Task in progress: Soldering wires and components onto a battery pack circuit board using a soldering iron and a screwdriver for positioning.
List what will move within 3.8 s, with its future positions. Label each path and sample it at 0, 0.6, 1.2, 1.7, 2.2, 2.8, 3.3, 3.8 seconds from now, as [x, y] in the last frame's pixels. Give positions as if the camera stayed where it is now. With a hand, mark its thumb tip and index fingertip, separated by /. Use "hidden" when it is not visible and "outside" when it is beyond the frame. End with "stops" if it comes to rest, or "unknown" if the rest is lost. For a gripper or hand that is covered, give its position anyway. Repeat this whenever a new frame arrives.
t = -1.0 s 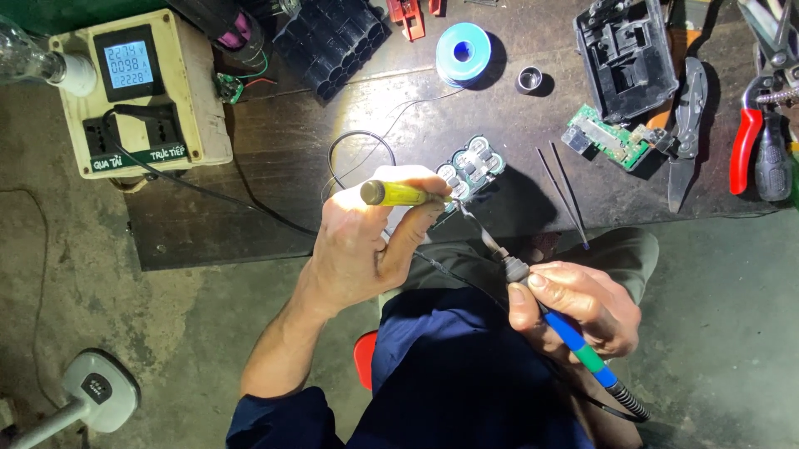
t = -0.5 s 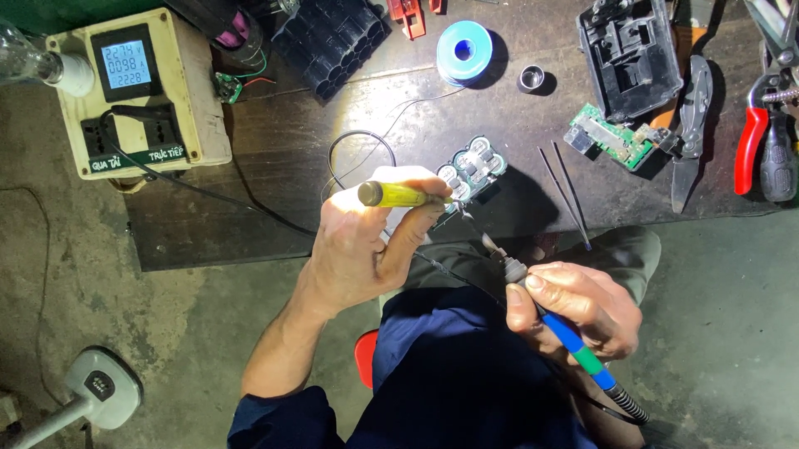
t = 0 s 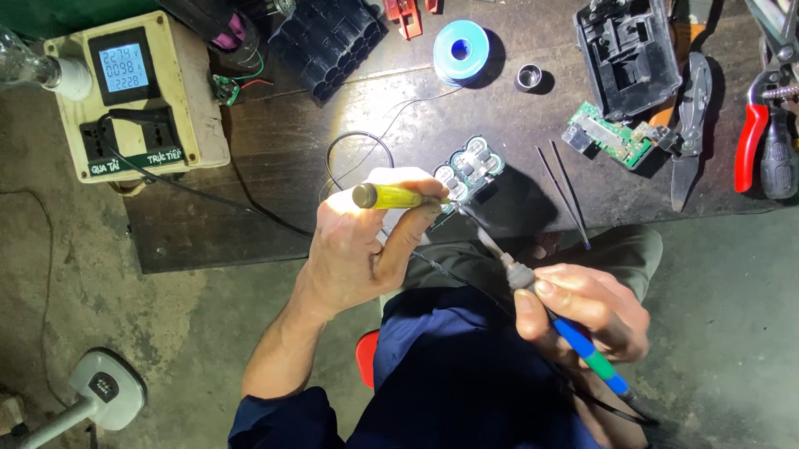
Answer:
soldering iron with blue and green handle: [543, 303] [613, 340] [618, 332] [610, 328] [610, 327] [615, 326] [617, 330] [624, 337]
right hand: [519, 294]/[544, 299] [591, 343]/[624, 330] [618, 316]/[623, 332] [612, 330]/[575, 305] [620, 337]/[598, 317] [620, 332]/[588, 302] [617, 330]/[588, 309] [633, 341]/[596, 320]

